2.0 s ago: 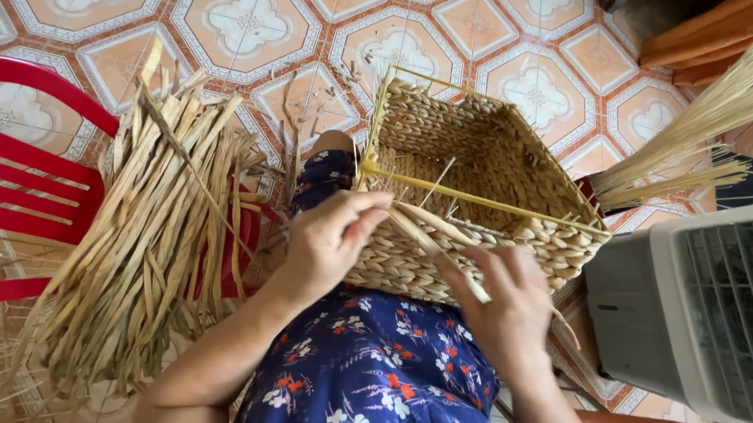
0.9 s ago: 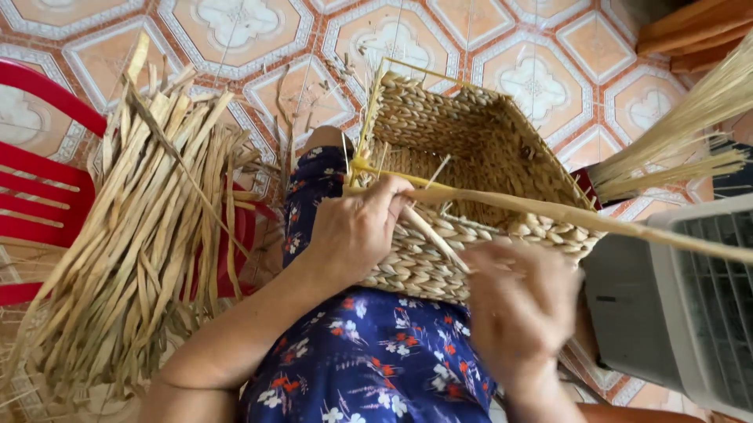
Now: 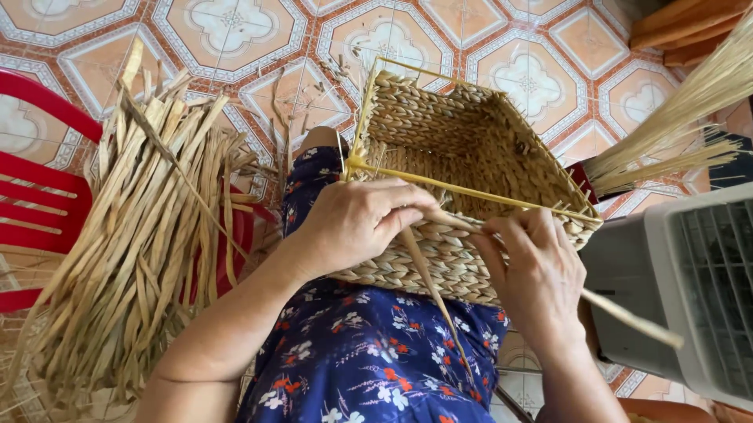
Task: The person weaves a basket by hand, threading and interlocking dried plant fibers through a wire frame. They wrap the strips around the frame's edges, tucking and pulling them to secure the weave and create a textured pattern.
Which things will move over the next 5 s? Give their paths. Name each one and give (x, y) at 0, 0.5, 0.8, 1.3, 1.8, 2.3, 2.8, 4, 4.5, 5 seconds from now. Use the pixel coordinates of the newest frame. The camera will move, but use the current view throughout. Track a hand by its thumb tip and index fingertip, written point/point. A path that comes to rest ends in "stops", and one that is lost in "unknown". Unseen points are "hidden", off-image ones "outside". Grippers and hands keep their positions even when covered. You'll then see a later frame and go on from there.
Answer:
green-tipped dried fiber strip: (518, 253) (520, 261) (472, 244) (486, 256) (487, 313) (477, 301) (494, 295) (489, 290) (620, 312) (641, 284)
pale dried fiber strip: (435, 294) (416, 249) (452, 224) (487, 223) (459, 248) (452, 204) (480, 181) (467, 206) (283, 188) (336, 322)
left hand: (421, 209)/(428, 205) (416, 213)/(414, 191) (432, 227)/(430, 209) (428, 228)/(431, 212) (429, 255)/(422, 235) (436, 252)/(422, 238) (433, 219)/(434, 204) (436, 200)/(431, 206) (379, 179)/(399, 183) (440, 278)/(449, 259)
right hand: (478, 236)/(493, 222) (420, 273)/(438, 262) (476, 232)/(473, 221) (518, 226)/(520, 215) (461, 251)/(452, 238) (457, 176)/(432, 165) (511, 166)/(531, 172) (539, 192)/(527, 179) (470, 238)/(487, 231) (457, 195)/(462, 197)

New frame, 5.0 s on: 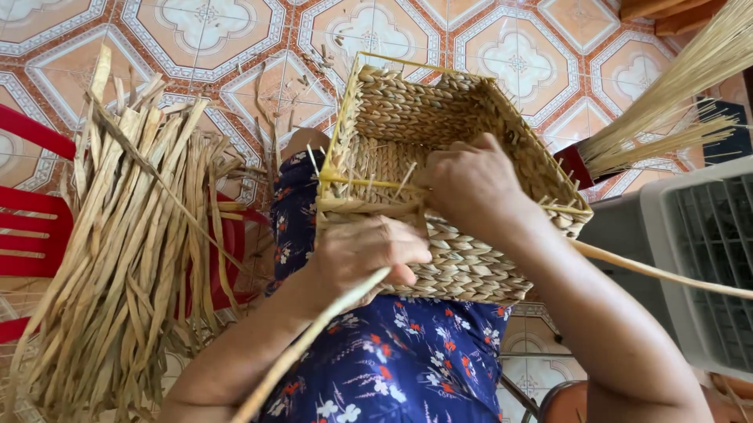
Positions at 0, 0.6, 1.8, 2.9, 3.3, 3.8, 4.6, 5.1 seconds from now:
woven basket on wire frame: (445, 182) (440, 183) (448, 185) (441, 196) (441, 196) (453, 196) (441, 183) (440, 183)
green-tipped dried fiber strip: (618, 261) (588, 259) (586, 274) (382, 230) (366, 270) (315, 274) (402, 212) (336, 274)
pale dried fiber strip: (312, 335) (356, 330) (356, 330) (356, 330) (356, 330) (364, 248) (409, 148) (241, 211)
left hand: (413, 278)/(421, 257) (374, 199)/(382, 186) (387, 207)/(387, 200) (377, 240)/(363, 235) (338, 331)/(328, 316) (301, 314)/(307, 259) (393, 214)/(392, 199) (344, 213)/(342, 199)
right hand: (432, 189)/(437, 190) (423, 195)/(395, 155) (395, 179)/(392, 134) (507, 153)/(487, 152) (493, 164)/(482, 159) (409, 231)/(404, 201) (415, 195)/(414, 183) (394, 202)/(385, 192)

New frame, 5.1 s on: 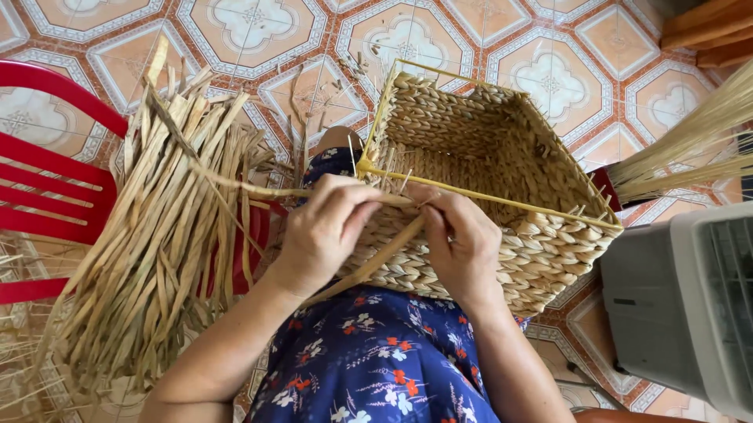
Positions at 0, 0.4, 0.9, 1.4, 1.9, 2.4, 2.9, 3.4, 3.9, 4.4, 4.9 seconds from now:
woven basket on wire frame: (480, 190) (486, 189) (482, 186) (482, 189) (480, 187) (476, 190) (471, 188) (461, 194) (477, 188) stops
green-tipped dried fiber strip: (365, 268) (402, 234) (227, 169) (399, 149) (246, 160) (201, 213) (228, 217) (187, 258) (255, 241) stops
pale dried fiber strip: (288, 193) (305, 192) (243, 163) (311, 190) (376, 215) (352, 223) (370, 132) (258, 182) (320, 178) stops
long brown dried fiber strip: (200, 167) (200, 167) (200, 167) (200, 167) (200, 167) (200, 167) (200, 167) (200, 167) (201, 172) (221, 217) (328, 275)
left hand: (380, 209)/(381, 194) (388, 252)/(382, 189) (378, 236)/(369, 208) (411, 214)/(408, 209) (349, 206)/(340, 188) (320, 232)/(329, 226) (386, 186)/(390, 166) (367, 201)/(355, 183) (229, 168)/(215, 172) (212, 201)/(224, 188) (308, 308)/(320, 308)
right hand: (430, 204)/(423, 193) (472, 197)/(469, 191) (415, 200)/(419, 189) (427, 194)/(430, 182) (420, 193)/(420, 185) (387, 219)/(385, 191) (408, 193)/(406, 183) (385, 202)/(378, 189) (437, 221)/(434, 213) (351, 263)/(337, 249) (306, 292)/(305, 289)

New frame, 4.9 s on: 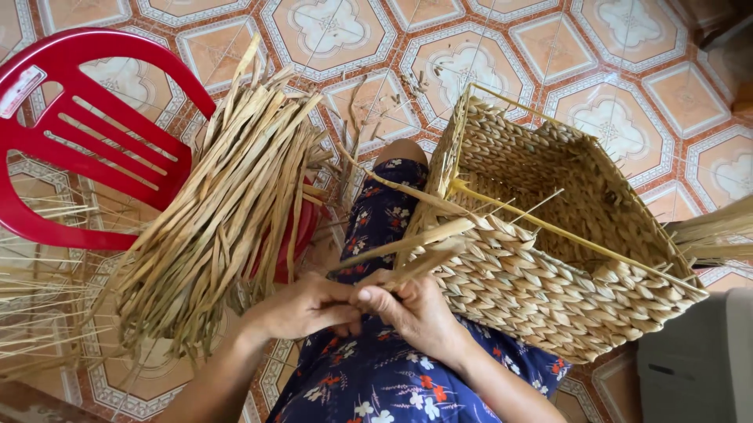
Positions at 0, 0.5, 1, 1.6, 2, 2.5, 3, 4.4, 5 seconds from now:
woven basket on wire frame: (547, 226) (547, 226) (533, 233) (530, 228) (526, 228) (525, 225) (518, 226) (532, 228) (523, 227)
green-tipped dried fiber strip: (394, 247) (394, 247) (436, 240) (430, 250) (434, 249) (288, 245) (356, 123) (512, 240) (495, 241)
pale dried fiber strip: (394, 186) (394, 186) (338, 171) (371, 177) (355, 186) (366, 191) hidden hidden hidden
long brown dried fiber strip: (382, 282) (378, 252) (400, 228) (339, 217) (335, 209) (337, 199) (414, 229) (405, 244) (405, 244)
left hand: (351, 311)/(361, 312) (379, 206)/(396, 184) (410, 224)/(421, 209) (446, 236)/(447, 225) (449, 229)/(444, 217) (408, 235)/(435, 209) (428, 242)/(407, 215) (410, 192)/(417, 184) (392, 184)/(396, 182)
right hand: (361, 295)/(356, 291) (351, 312)/(357, 318) (465, 235)/(474, 212) (466, 255)/(474, 251) (452, 261)/(458, 254) (472, 214)/(477, 207) (437, 216)/(442, 204) (598, 286)/(588, 283) (577, 281)/(565, 279)

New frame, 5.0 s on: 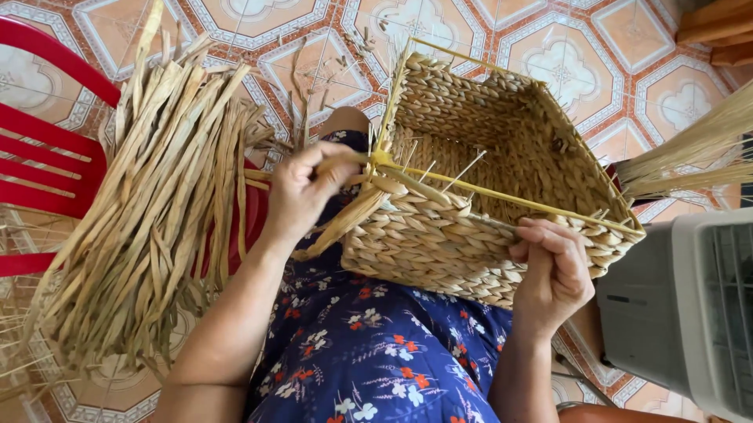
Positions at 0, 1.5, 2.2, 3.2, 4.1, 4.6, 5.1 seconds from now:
woven basket on wire frame: (485, 182) (481, 178) (539, 204) (469, 179) (467, 180) (449, 187) (460, 170)
green-tipped dried fiber strip: (453, 202) (383, 180) (500, 212) (523, 320) stops
long brown dried fiber strip: (347, 220) (366, 180) (404, 168) (473, 270) (570, 255) (517, 290) (510, 267)
left hand: (340, 155)/(345, 152) (365, 169)/(356, 158) (374, 107)/(382, 105) (311, 124)/(315, 114) (605, 256)/(608, 241) (601, 248)/(619, 222) (632, 264)/(633, 250)
right hand: (540, 231)/(527, 231) (393, 174)/(376, 141) (657, 229)/(672, 221) (644, 264)/(641, 253) (627, 251)/(638, 233) (622, 245)/(629, 242) (633, 239)/(639, 228)

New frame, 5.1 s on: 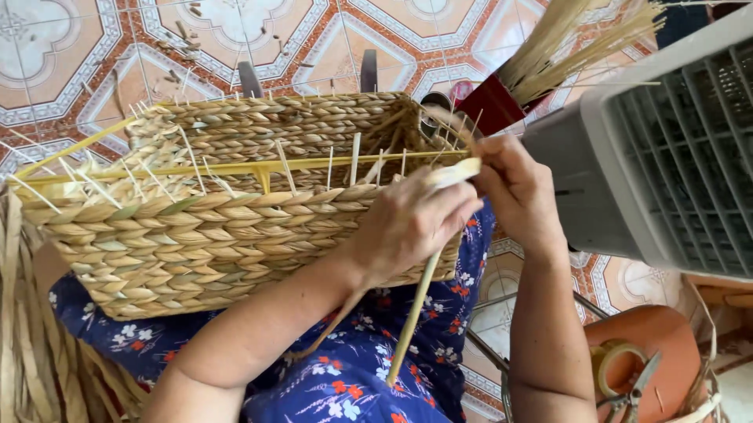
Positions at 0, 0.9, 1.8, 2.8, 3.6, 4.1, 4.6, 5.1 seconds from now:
woven basket on wire frame: (259, 200) (256, 204) (245, 198) (239, 202) (248, 201) (242, 208) (238, 204) (248, 202)
green-tipped dried fiber strip: (415, 305) (448, 186) (496, 105) (351, 177) hidden hidden hidden hidden
long brown dried fiber strip: (394, 241) (285, 279) (233, 284) (218, 313) (202, 276) (268, 252) (221, 300) (220, 292)
left hand: (472, 208)/(467, 192) (412, 209)/(417, 166) (439, 179)/(433, 180) (412, 202)/(393, 211) (382, 188)/(386, 175) (393, 173)/(391, 175) (370, 186)/(359, 159) (359, 196)/(358, 171)
right hand: (479, 166)/(477, 154) (504, 155)/(500, 150) (452, 160)/(451, 153) (439, 159)/(444, 154) (413, 186)/(409, 157) (416, 166)/(416, 153) (407, 165)/(393, 154) (411, 169)/(400, 159)

